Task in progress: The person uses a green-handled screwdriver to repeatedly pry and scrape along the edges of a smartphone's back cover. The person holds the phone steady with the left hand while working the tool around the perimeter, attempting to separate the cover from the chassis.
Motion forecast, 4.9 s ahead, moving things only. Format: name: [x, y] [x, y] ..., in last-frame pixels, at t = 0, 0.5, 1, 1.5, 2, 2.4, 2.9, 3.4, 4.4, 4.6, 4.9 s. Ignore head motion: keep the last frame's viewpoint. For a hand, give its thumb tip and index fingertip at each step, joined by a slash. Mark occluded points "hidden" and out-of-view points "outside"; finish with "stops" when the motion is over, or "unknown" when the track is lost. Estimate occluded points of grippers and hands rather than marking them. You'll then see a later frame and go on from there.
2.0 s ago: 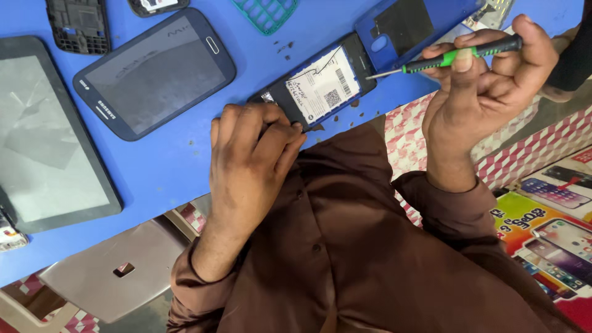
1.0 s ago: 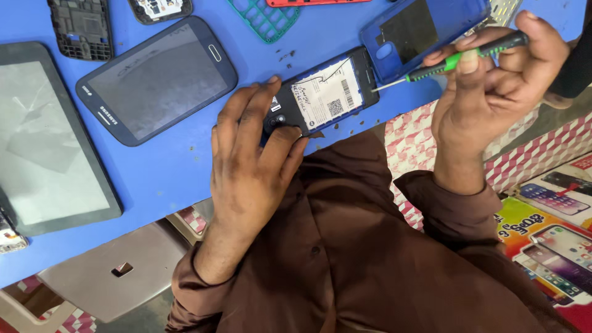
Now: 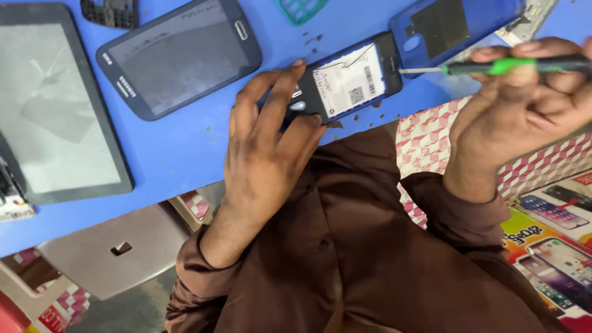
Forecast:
green and black screwdriver: [501, 67] [405, 114] [404, 112] [399, 113] [398, 114] [400, 114] [389, 128] [404, 128] [467, 87] [445, 90] [445, 96]
black smartphone with exposed battery: [340, 83] [338, 80] [337, 80] [336, 81] [336, 81] [336, 80] [338, 80] [337, 81] [324, 89] stops
left hand: [319, 129]/[304, 125] [320, 129]/[301, 125] [319, 132]/[300, 126] [319, 133]/[300, 125] [318, 133]/[301, 123] [319, 132]/[300, 127] [320, 130]/[300, 127] [318, 128]/[299, 131] [296, 146]/[277, 101] [292, 150]/[277, 102] [298, 151]/[283, 108]
right hand: [520, 65]/[590, 43] [414, 113]/[473, 97] [416, 108]/[474, 90] [407, 109]/[463, 88] [405, 109]/[462, 92] [404, 104]/[462, 91] [385, 133]/[440, 115] [410, 128]/[455, 126] [460, 91]/[516, 52] [440, 97]/[511, 52] [433, 99]/[525, 69]

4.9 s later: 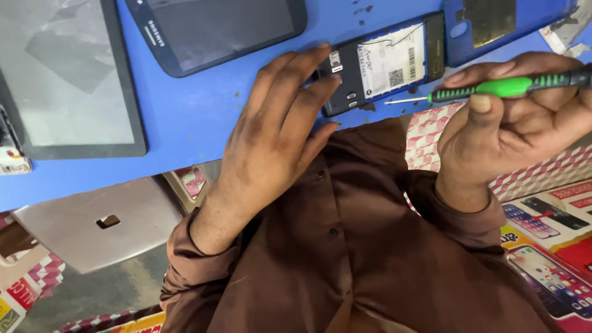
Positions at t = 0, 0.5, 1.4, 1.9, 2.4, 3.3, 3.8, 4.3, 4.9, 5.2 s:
green and black screwdriver: [494, 90] [495, 51] [425, 86] [421, 81] [411, 95] [401, 128] [390, 134] [363, 143] [371, 133] [364, 141]
black smartphone with exposed battery: [381, 65] [393, 61] [383, 64] [374, 67] [369, 65] [371, 63] [371, 63] [370, 62] [369, 66] [371, 67]
left hand: [333, 130]/[333, 77] [351, 112]/[360, 102] [325, 132]/[319, 62] [318, 128]/[312, 65] [320, 122]/[310, 61] [317, 118]/[310, 76] [320, 115]/[309, 78] [309, 112]/[306, 80] stops
right hand: [482, 92]/[586, 69] [482, 61]/[581, 17] [412, 97]/[509, 47] [407, 85]/[501, 44] [398, 102]/[497, 68] [393, 133]/[471, 119] [419, 134]/[382, 119] [354, 140]/[369, 147] [359, 136]/[407, 129] [352, 149]/[386, 137]

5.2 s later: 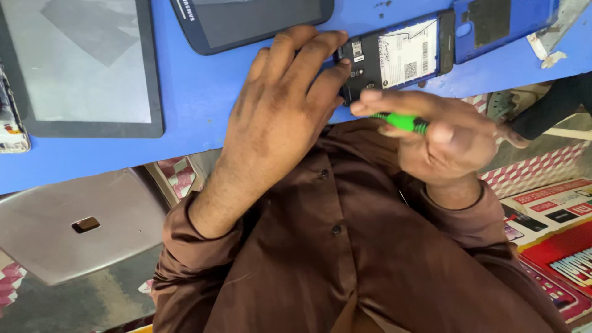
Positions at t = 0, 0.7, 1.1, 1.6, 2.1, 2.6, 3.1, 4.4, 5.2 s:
green and black screwdriver: [399, 120] [397, 113] [397, 115] [407, 102] [413, 101] [429, 92] [460, 61] [454, 46] [456, 43]
left hand: [332, 101]/[336, 69] [323, 97]/[331, 68] [324, 99]/[333, 67] [333, 101]/[339, 68] [330, 99]/[339, 69] [317, 99]/[338, 69] [339, 106]/[345, 94] [351, 108]/[354, 103] [352, 97]/[355, 93]
right hand: [379, 132]/[431, 110] [396, 127]/[429, 119] [387, 128]/[435, 106] [417, 121]/[458, 88] [409, 111]/[473, 82] [433, 108]/[507, 56] [453, 72]/[525, 27] [454, 50]/outside [459, 45]/outside

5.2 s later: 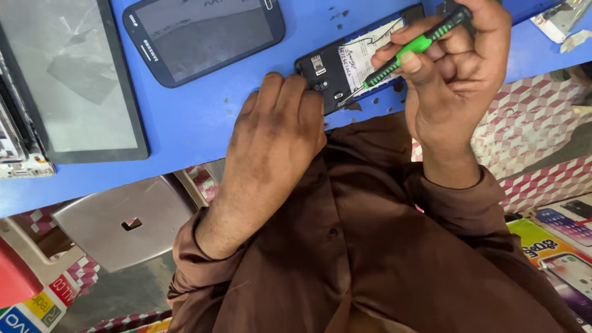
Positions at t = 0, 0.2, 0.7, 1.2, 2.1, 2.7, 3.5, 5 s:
green and black screwdriver: [410, 51] [411, 46] [418, 47] [421, 45] [398, 83] [336, 112] [306, 133] [316, 117]
left hand: [308, 115]/[305, 114] [314, 112]/[307, 110] [327, 23]/[325, 23] [332, 7]/[336, 6] [309, 135]/[285, 71] [309, 130]/[276, 67] [310, 124]/[276, 66] [308, 131]/[278, 62]
right hand: [408, 54]/outside [410, 54]/outside [417, 51]/outside [419, 49]/outside [384, 84]/[491, 19] [337, 110]/[363, 94] [305, 136]/[292, 133] [319, 140]/[323, 110]

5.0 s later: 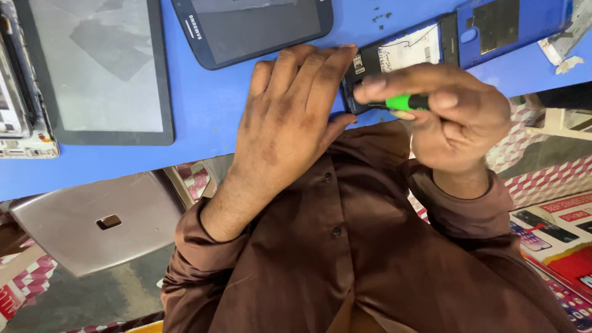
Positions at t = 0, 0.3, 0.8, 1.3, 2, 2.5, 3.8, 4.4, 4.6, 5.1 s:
green and black screwdriver: [398, 102] [401, 96] [401, 100] [415, 91] [476, 56] [460, 43] [481, 35] [489, 47] [482, 58] [449, 51]
left hand: [352, 121]/[348, 45] [351, 120]/[349, 45] [354, 121]/[348, 53] [351, 121]/[344, 78] [332, 111]/[342, 98] [343, 110]/[339, 111] [380, 10]/[382, 8] [377, 128]/[360, 50] [359, 136]/[362, 48] [354, 128]/[347, 29]
right hand: [385, 128]/[423, 91] [393, 112]/[436, 79] [380, 129]/[437, 92] [405, 96]/[474, 59] [473, 64]/[552, 27] [460, 48]/[521, 2] [483, 39]/outside [491, 44]/outside [479, 58]/[578, 5] [427, 57]/[542, 13]

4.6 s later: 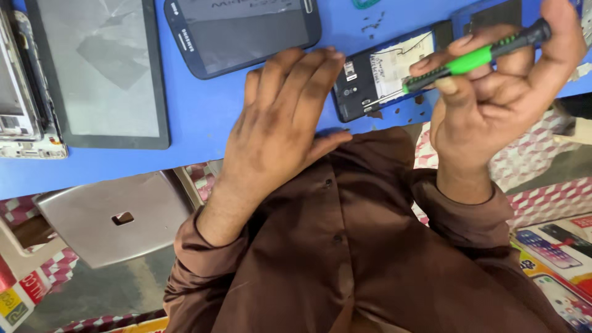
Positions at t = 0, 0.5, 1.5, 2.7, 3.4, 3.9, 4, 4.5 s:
green and black screwdriver: [464, 63] [424, 56] [396, 62] [379, 73] [368, 72] [358, 67] [364, 65] [370, 50]
left hand: [344, 140]/[337, 55] [341, 132]/[322, 37] [339, 126]/[320, 34] [337, 127]/[317, 34] [335, 129]/[316, 33] [337, 130]/[305, 26] [341, 126]/[293, 17] [337, 130]/[288, 11]
right hand: [460, 62]/[559, 8] [405, 63]/[508, 18] [372, 63]/[456, 31] [360, 74]/[412, 40] [343, 75]/[391, 39] [350, 77]/[380, 35] [362, 68]/[404, 20] [367, 58]/[405, 5]

